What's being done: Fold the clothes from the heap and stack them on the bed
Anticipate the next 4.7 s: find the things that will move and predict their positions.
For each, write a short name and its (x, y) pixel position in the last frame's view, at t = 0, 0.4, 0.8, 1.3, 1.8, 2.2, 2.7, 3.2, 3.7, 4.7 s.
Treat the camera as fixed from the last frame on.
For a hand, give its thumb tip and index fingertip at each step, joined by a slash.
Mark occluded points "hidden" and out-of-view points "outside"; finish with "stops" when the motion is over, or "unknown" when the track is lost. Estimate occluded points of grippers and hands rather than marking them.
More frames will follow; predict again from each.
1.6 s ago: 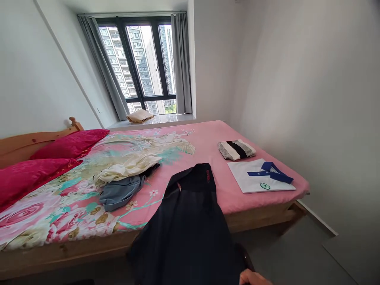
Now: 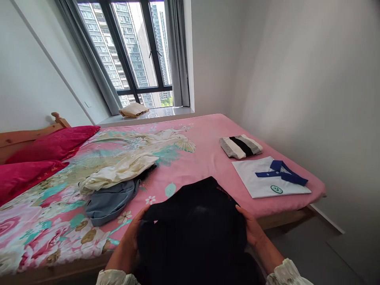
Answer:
black shorts with a round logo: (193, 230) (192, 250) (202, 257) (206, 262) (208, 268) (204, 280) (195, 264) (193, 266) (185, 277) outside
right hand: (234, 207)/(227, 208) (248, 216)/(246, 209) (242, 235)/(241, 213) (249, 255)/(239, 231) (246, 249)/(237, 233) (233, 232)/(230, 230) (227, 233)/(226, 231) (234, 248)/(230, 246) outside/(234, 276) outside

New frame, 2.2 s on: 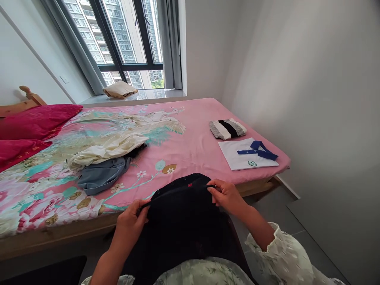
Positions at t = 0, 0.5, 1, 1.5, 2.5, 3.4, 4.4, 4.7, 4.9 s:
black shorts with a round logo: (183, 222) (177, 213) (175, 215) (168, 220) (176, 232) (180, 234) (199, 222) (190, 183) (170, 139)
left hand: (149, 207)/(149, 204) (189, 224)/(192, 224) (207, 220)/(209, 221) (203, 220)/(204, 220) (148, 259)/(153, 256) (137, 242)/(137, 240) (158, 216)/(156, 213) (152, 181)/(153, 179) (129, 149)/(125, 149)
right hand: (208, 189)/(206, 189) (204, 191)/(203, 191) (208, 201)/(206, 201) (211, 223)/(206, 216) (217, 232)/(214, 225) (228, 200)/(224, 193) (246, 151)/(241, 141) (223, 123)/(219, 119) (211, 111)/(209, 105)

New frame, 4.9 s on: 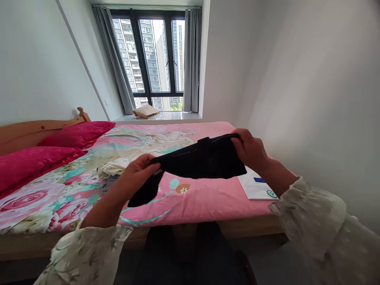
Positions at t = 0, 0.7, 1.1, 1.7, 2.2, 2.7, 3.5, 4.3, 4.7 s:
black shorts with a round logo: (196, 161) (186, 196) (184, 198) (189, 199) (192, 199) (192, 198) (191, 198) (197, 197) (197, 206)
left hand: (164, 166)/(159, 165) (170, 221)/(178, 217) (171, 225)/(179, 219) (142, 194)/(138, 196) unknown
right hand: (233, 140)/(231, 134) (228, 201)/(230, 207) (219, 198)/(217, 202) (221, 200)/(220, 196) (225, 197)/(225, 197) (225, 196)/(225, 196) (235, 214)/(229, 205) (235, 165)/(235, 165) (224, 184)/(224, 187)

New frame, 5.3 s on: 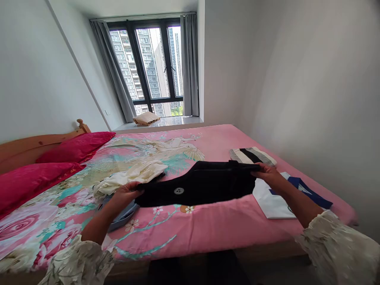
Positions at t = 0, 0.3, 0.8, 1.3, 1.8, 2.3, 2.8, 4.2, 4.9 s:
black shorts with a round logo: (202, 184) (200, 199) (199, 219) (204, 211) (225, 208) (226, 206) (219, 210) (218, 209) (256, 198)
left hand: (145, 192)/(144, 189) (140, 219)/(145, 215) (150, 224)/(145, 227) (177, 197)/(173, 195) (236, 189)/(228, 188) (218, 197)/(217, 195) (206, 202)/(207, 194) (196, 207)/(191, 198) (195, 208)/(191, 203)
right hand: (251, 173)/(251, 169) (252, 204)/(252, 202) (248, 206)/(248, 206) (249, 202)/(247, 204) (250, 199)/(249, 203) (255, 200)/(252, 202) (228, 193)/(224, 189) (233, 191)/(234, 195) unknown

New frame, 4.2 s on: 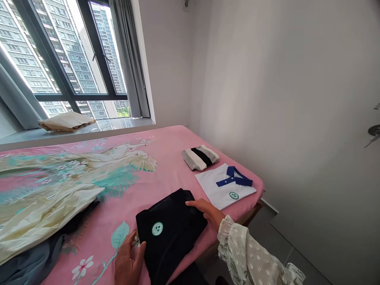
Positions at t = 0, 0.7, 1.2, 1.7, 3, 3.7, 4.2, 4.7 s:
black shorts with a round logo: (171, 231) (207, 201) (223, 187) (226, 187) (222, 184) (223, 185) stops
left hand: (144, 243)/(137, 231) (142, 245)/(138, 238) (144, 244)/(139, 239) (144, 244)/(140, 239) (143, 245)/(141, 241) stops

